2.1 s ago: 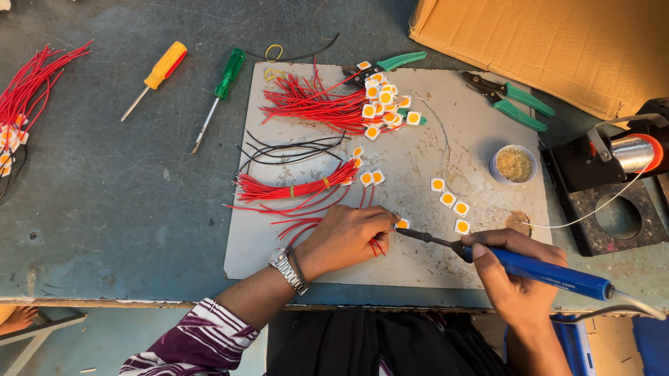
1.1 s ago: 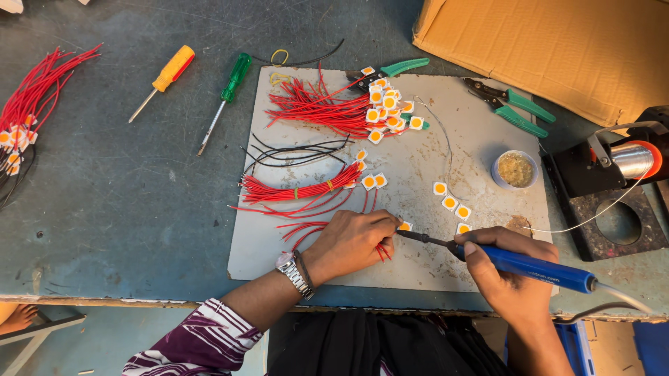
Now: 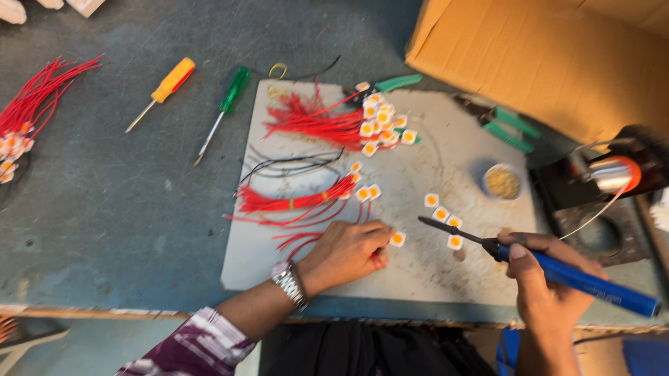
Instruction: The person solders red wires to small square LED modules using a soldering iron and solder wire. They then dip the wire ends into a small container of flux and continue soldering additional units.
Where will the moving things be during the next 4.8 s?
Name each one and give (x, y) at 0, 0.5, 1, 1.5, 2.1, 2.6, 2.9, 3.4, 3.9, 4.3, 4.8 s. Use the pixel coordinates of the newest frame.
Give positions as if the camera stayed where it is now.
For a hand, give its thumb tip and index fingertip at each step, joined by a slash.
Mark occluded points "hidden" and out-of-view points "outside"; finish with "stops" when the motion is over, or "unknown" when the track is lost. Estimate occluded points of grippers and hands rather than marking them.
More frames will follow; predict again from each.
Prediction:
blue soldering iron: (528, 260) (658, 181) hidden (512, 205) (313, 317) (218, 366) outside outside outside outside outside
square white and yellow LED module: (397, 239) (564, 242) hidden (325, 103) hidden hidden hidden hidden hidden hidden hidden
square white and yellow LED module: (432, 200) (432, 200) outside (424, 228) (257, 335) (257, 335) (257, 335) outside outside stops
few loose red wires: (374, 256) (517, 275) hidden (251, 260) outside outside outside outside outside outside outside
left hand: (379, 253)/(377, 248) (532, 265)/(529, 262) unknown
right hand: (519, 245)/(510, 240) (649, 210)/(653, 175) unknown

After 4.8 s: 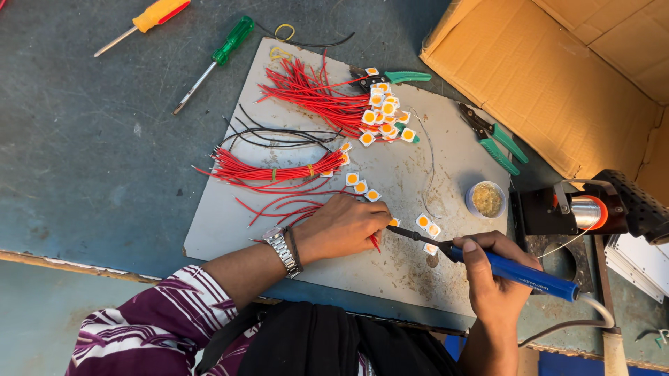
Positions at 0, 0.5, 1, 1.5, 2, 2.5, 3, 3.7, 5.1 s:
blue soldering iron: (481, 259) (496, 245) (480, 223) (533, 219) (476, 174) (486, 171) (494, 186) (484, 190) (589, 205)
square white and yellow LED module: (394, 222) (394, 222) (394, 222) (405, 191) (413, 189) (434, 176) (439, 181) (406, 151) (406, 151)
square white and yellow LED module: (423, 221) (423, 221) (423, 221) (423, 221) (439, 179) (435, 189) (449, 196) (444, 199) (497, 165)
few loose red wires: (374, 240) (382, 228) (382, 214) (388, 211) (387, 187) (424, 145) (435, 110) (427, 187) (445, 196)
left hand: (374, 237)/(380, 226) (379, 224)/(386, 213) (378, 212)/(385, 200) (387, 208)/(387, 196) (398, 192)/(397, 180) (429, 149)/(426, 149) (440, 111)/(447, 108) (430, 196)/(426, 195) (443, 199)/(448, 186)
right hand: (468, 242)/(461, 241) (484, 229)/(477, 226) (466, 208)/(459, 206) (538, 203)/(526, 204) (455, 194)/(472, 166) (445, 194)/(478, 160) (460, 213)/(485, 177) (447, 212)/(476, 181) (593, 216)/(593, 199)

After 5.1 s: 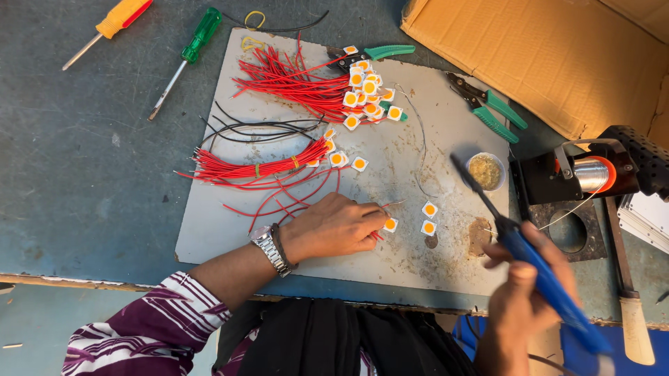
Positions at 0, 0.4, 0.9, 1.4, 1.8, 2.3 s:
blue soldering iron: (520, 249) (510, 269) (491, 251) (505, 251) (504, 248) (552, 244)
square white and yellow LED module: (390, 223) (390, 223) (390, 223) (390, 223) (390, 223) (418, 209)
few loose red wires: (374, 236) (379, 239) (383, 235) (390, 235) (392, 234) (395, 230)
left hand: (373, 239)/(377, 224) (377, 241)/(382, 224) (381, 238)/(386, 220) (388, 240)/(395, 220) (391, 239)/(393, 221) (395, 235)/(395, 218)
right hand: (519, 266)/(527, 237) (496, 258)/(494, 252) (473, 243)/(470, 233) (486, 243)/(486, 233) (484, 240)/(483, 230) (548, 235)/(544, 228)

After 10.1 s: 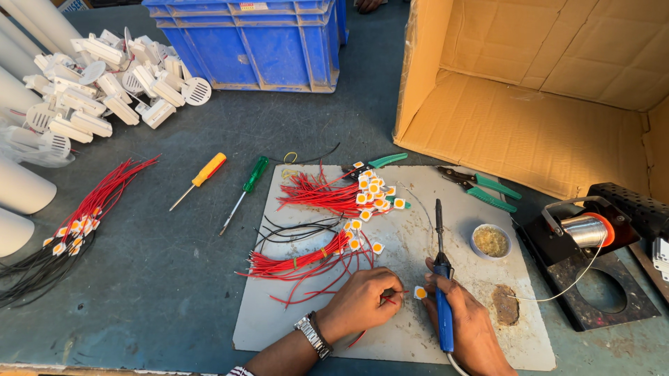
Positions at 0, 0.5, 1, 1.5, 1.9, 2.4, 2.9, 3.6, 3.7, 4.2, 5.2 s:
blue soldering iron: (443, 282) (446, 280) (444, 279) (419, 282) (425, 283) (425, 283) (431, 285) (554, 326) (564, 318) (568, 327) (534, 310)
square white and yellow LED module: (420, 292) (421, 291) (419, 290) (399, 287) (404, 290) (405, 293) (397, 292) stops
few loose red wires: (386, 300) (389, 302) (393, 306) (366, 301) (379, 300) (380, 300) (378, 300) (371, 305) stops
left hand: (399, 298)/(398, 293) (401, 305)/(395, 300) (403, 308)/(399, 302) (379, 298)/(377, 292) (385, 304)/(381, 297) (385, 304)/(379, 298) (384, 304)/(380, 299) (376, 302)/(372, 298) (376, 302)/(372, 297) (373, 299)/(375, 294) (375, 301)/(379, 292)
right hand: (426, 305)/(434, 279) (427, 304)/(436, 277) (427, 302)/(436, 276) (406, 304)/(407, 278) (409, 305)/(414, 280) (412, 303)/(416, 279) (420, 298)/(421, 277) (550, 328)/(560, 306) (560, 325)/(568, 304) (571, 309)/(559, 315) (529, 292)/(523, 296)

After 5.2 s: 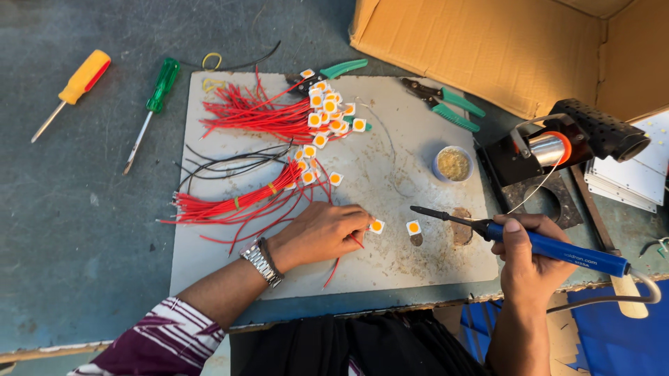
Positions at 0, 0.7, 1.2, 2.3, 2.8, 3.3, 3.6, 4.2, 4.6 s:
blue soldering iron: (514, 236) (466, 245) (456, 246) (464, 246) (484, 222) (431, 217) (427, 213) (393, 212) (393, 210)
square white and yellow LED module: (376, 226) (376, 226) (376, 226) (376, 226) (376, 225) (373, 189) (370, 164) (332, 178) (332, 178)
square white and yellow LED module: (414, 228) (414, 228) (414, 228) (414, 228) (414, 228) (410, 226) (407, 224) (375, 222) (371, 222)
few loose red wires: (354, 239) (358, 240) (359, 240) (358, 239) (357, 239) (342, 232) (344, 220) (337, 224) (338, 237)
left hand: (358, 238)/(362, 229) (360, 238)/(360, 231) (360, 239)/(360, 232) (359, 237)/(362, 230) (360, 241)/(359, 233) (355, 223)/(360, 210) (359, 205)/(360, 198) (352, 201)/(350, 196) (355, 233)/(351, 228)
right hand: (513, 220)/(504, 223) (452, 230)/(448, 228) (440, 234)/(440, 230) (451, 232)/(449, 228) (469, 233)/(479, 211) (415, 233)/(423, 213) (409, 230)/(421, 211) (381, 229)/(390, 208) (375, 232)/(387, 210)

